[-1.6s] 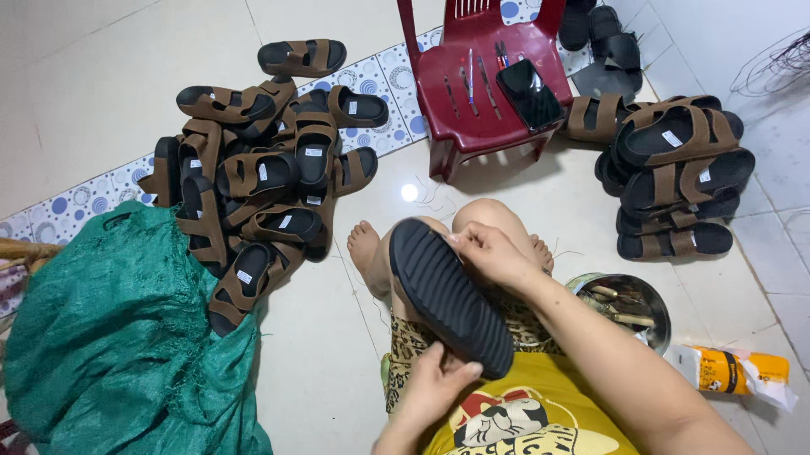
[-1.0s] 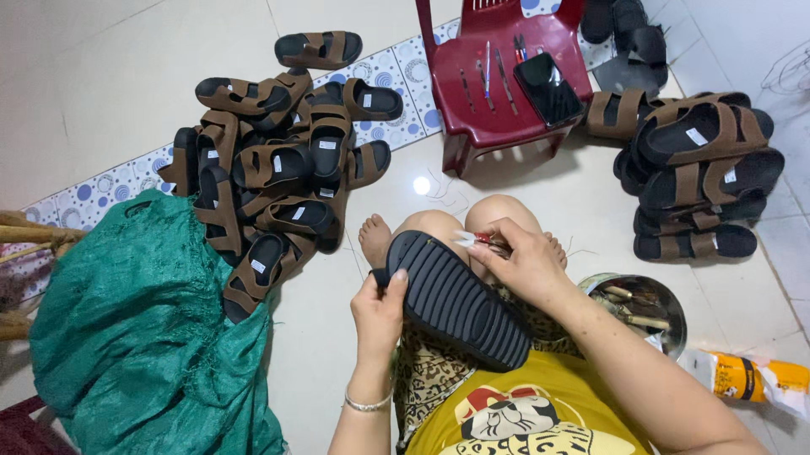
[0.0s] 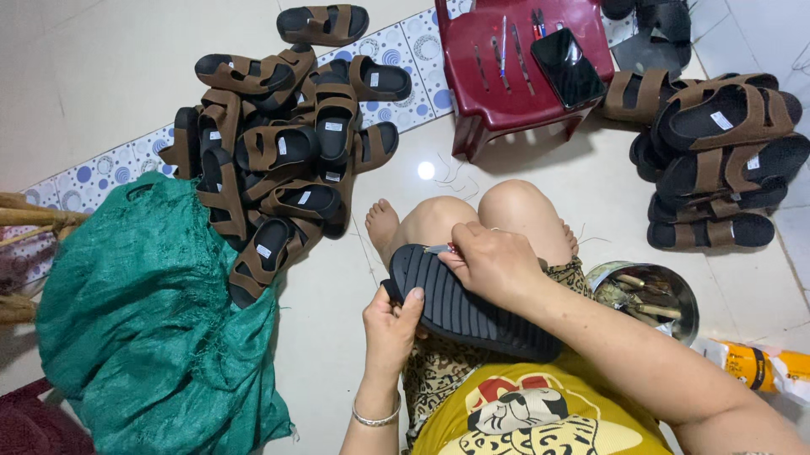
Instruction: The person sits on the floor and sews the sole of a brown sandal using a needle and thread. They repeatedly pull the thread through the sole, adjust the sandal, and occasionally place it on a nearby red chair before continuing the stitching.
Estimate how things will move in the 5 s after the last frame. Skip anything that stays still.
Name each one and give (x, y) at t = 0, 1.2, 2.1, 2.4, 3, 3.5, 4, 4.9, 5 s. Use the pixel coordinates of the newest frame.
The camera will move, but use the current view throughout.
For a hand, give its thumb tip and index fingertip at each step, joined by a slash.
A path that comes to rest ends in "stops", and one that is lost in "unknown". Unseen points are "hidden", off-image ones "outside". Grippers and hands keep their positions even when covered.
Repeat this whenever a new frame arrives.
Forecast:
red-handled thread snips: (445, 250) (452, 249) (456, 249) (457, 249) (457, 253) (463, 252) (455, 253) hidden hidden
right hand: (443, 257)/(467, 249) (447, 257)/(472, 247) (456, 245)/(450, 239) (449, 257)/(452, 241) (447, 260)/(462, 251) (454, 260)/(462, 258) (446, 262)/(465, 254) (449, 239)/(469, 245) (450, 244)/(465, 250)

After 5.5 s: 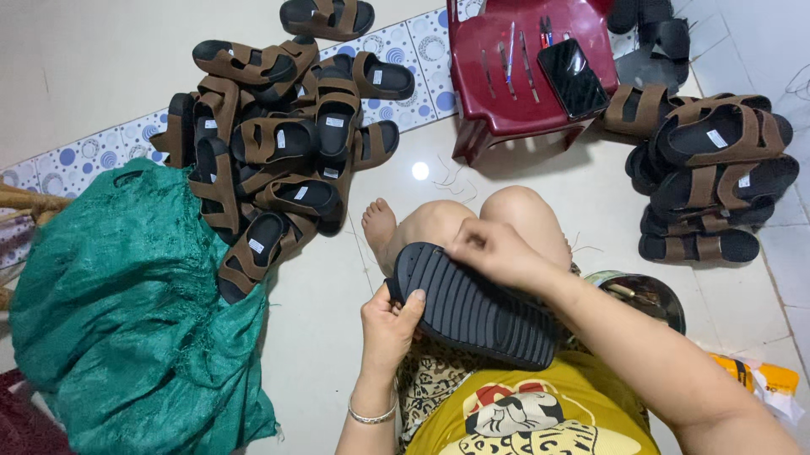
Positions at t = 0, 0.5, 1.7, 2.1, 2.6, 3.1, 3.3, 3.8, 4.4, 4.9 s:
brown sandal with black sole: (473, 307) (450, 309) (719, 184) stops
brown sandal with black sole: (276, 140) (276, 140) (276, 140) (276, 140) (276, 140) (276, 140) (276, 140) (297, 140) (370, 113) (332, 169)
brown sandal with black sole: (335, 114) (335, 114) (335, 114) (335, 114) (335, 114) (335, 114) (335, 114) (346, 124) (472, 87) (489, 44)
red-handled thread snips: hidden (572, 291) (579, 259) (560, 197) (532, 110) (517, 34) stops
wooden-handled stitching awl: hidden hidden (575, 289) (572, 269) (537, 155) (563, 192) (590, 250) (573, 257) (496, 156) (527, 149)
left hand: (421, 292)/(418, 299) (366, 288)/(370, 268) (395, 292)/(408, 299) (398, 275)/(414, 288) (392, 287)/(410, 304) (344, 207)/(347, 211) (313, 163)/(333, 180) (344, 164)/(349, 161) (384, 169)/(380, 164) (359, 224)/(366, 225)
right hand: (448, 249)/(458, 255) (554, 314)/(520, 294) (567, 251)/(556, 255) (553, 236)/(548, 238) (526, 132)/(521, 114) (544, 161)/(543, 146) (576, 211)/(569, 206) (557, 219)/(549, 209) (482, 110)/(484, 102) (500, 100)/(502, 87)

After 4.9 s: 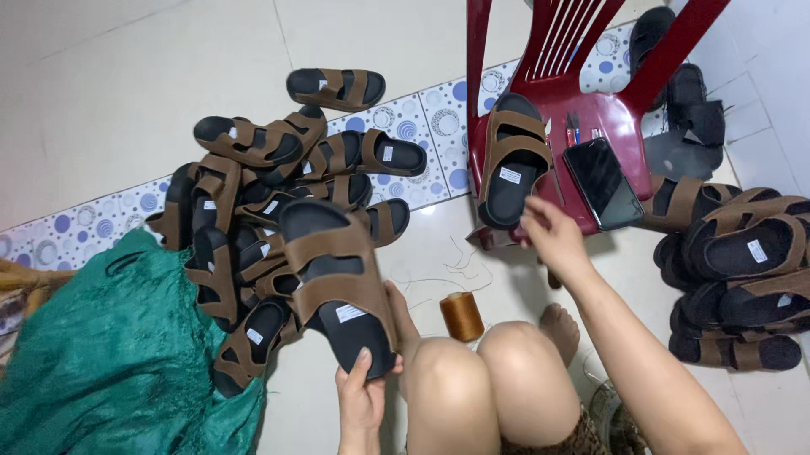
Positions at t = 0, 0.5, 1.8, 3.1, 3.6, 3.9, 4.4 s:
brown sandal with black sole: (338, 287) (464, 380) (506, 422) (518, 422) stops
brown sandal with black sole: (513, 162) (521, 191) stops
wooden-handled stitching awl: (554, 274) hidden outside outside outside outside outside
left hand: (367, 350)/(374, 343) outside outside outside/(502, 436) outside/(508, 437) outside/(509, 438) outside/(513, 440)
right hand: (524, 219)/(525, 200) outside/(490, 382) outside outside outside outside outside

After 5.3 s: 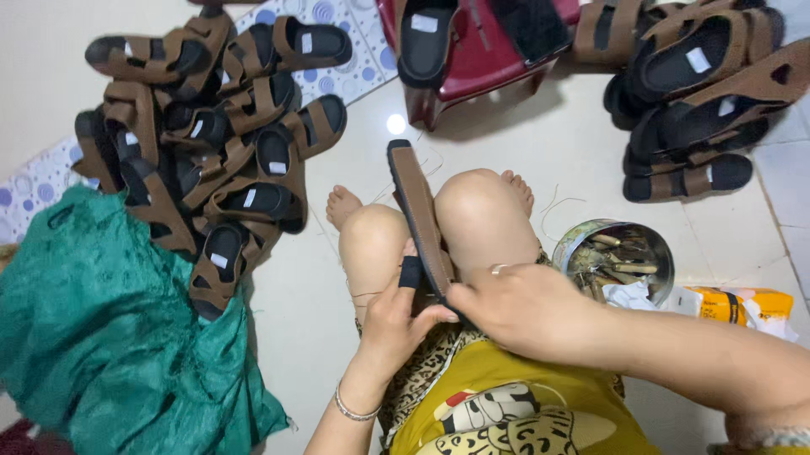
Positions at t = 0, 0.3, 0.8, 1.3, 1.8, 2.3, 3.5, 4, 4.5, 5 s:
wooden-handled stitching awl: hidden hidden (516, 295) (516, 295) (499, 291) (487, 288) (527, 291) (520, 288) (515, 285) (509, 283)
strand of brown thread: (367, 296) (382, 295) (412, 293) (411, 309) (411, 332) (418, 293) (403, 298) (418, 282) (421, 287) (371, 303)
left hand: (459, 311)/(419, 245) (463, 312)/(418, 249) (328, 388)/(371, 379) unknown
right hand: (472, 302)/(468, 296) (466, 301)/(473, 287) (419, 387)/(426, 401) (394, 438)/(386, 437) (482, 257)/(447, 259) (472, 303)/(461, 266) (507, 303)/(506, 314) unknown

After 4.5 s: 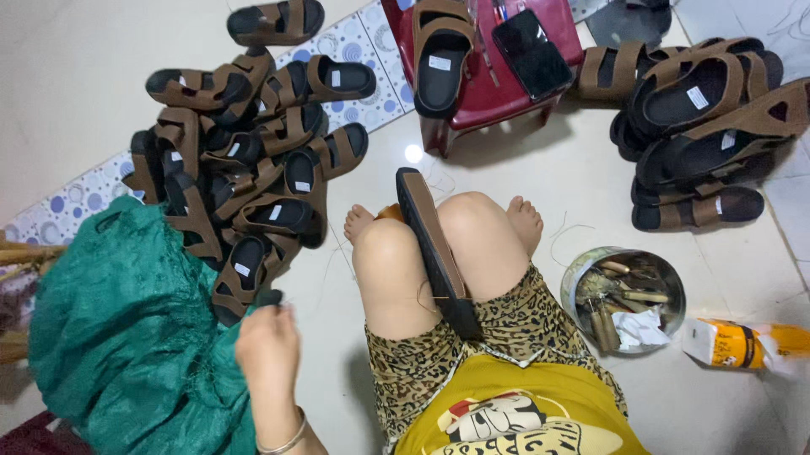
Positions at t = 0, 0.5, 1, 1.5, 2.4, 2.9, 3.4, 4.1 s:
wooden-handled stitching awl: (511, 299) (507, 297) (509, 297) (531, 289) (575, 273) hidden hidden hidden
strand of brown thread: (425, 297) (378, 307) (354, 317) (351, 326) (484, 298) (410, 295) (406, 293) (435, 290)
left hand: (290, 310)/(281, 305) (461, 327)/(426, 264) (468, 323)/(429, 264) (466, 316)/(431, 256) (415, 308)/(404, 300) (477, 325)/(476, 341) (421, 324)/(429, 337) (404, 285)/(427, 272)
right hand: (748, 235)/(728, 197) (503, 316)/(471, 295) (520, 318)/(471, 295) (460, 294)/(460, 283) (563, 292)/(533, 260) (486, 278)/(487, 294) (459, 309)/(447, 307) (489, 318)/(487, 310)

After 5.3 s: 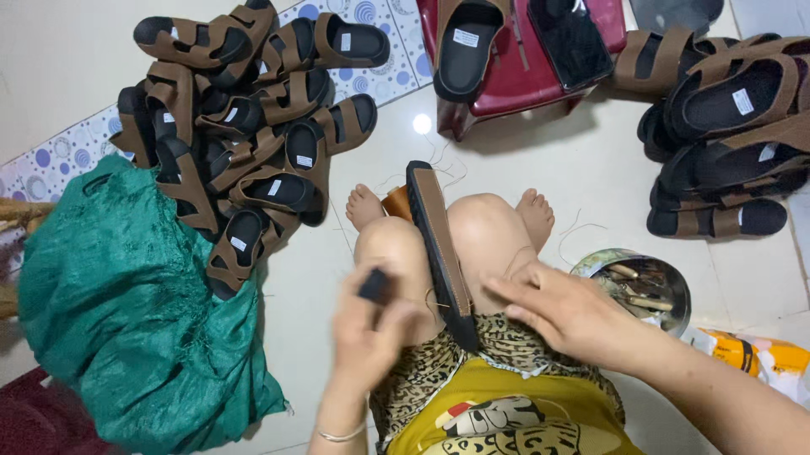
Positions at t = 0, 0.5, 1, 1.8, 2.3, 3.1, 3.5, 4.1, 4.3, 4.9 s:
wooden-handled stitching awl: hidden (517, 298) (540, 292) (581, 280) hidden hidden (508, 296) stops
strand of brown thread: (438, 305) (514, 265) (505, 275) (490, 293) (418, 298) (478, 257) (490, 267) (435, 302) (418, 301) (384, 268)
left hand: (403, 303)/(384, 269) (469, 329)/(435, 265) (472, 321)/(435, 261) (411, 308)/(404, 298) (382, 307)/(381, 283) (403, 319)/(397, 310) (461, 338)/(428, 307) (420, 361)/(422, 369) (289, 303)/(279, 290) (463, 328)/(436, 265)
right hand: (515, 309)/(485, 276) (517, 323)/(477, 298) (466, 302)/(469, 288) (578, 293)/(535, 270) (505, 321)/(493, 304) (551, 230)/(539, 200) (490, 308)/(485, 296) (512, 250)/(512, 233) (537, 255)/(517, 215) (512, 304)/(473, 291)

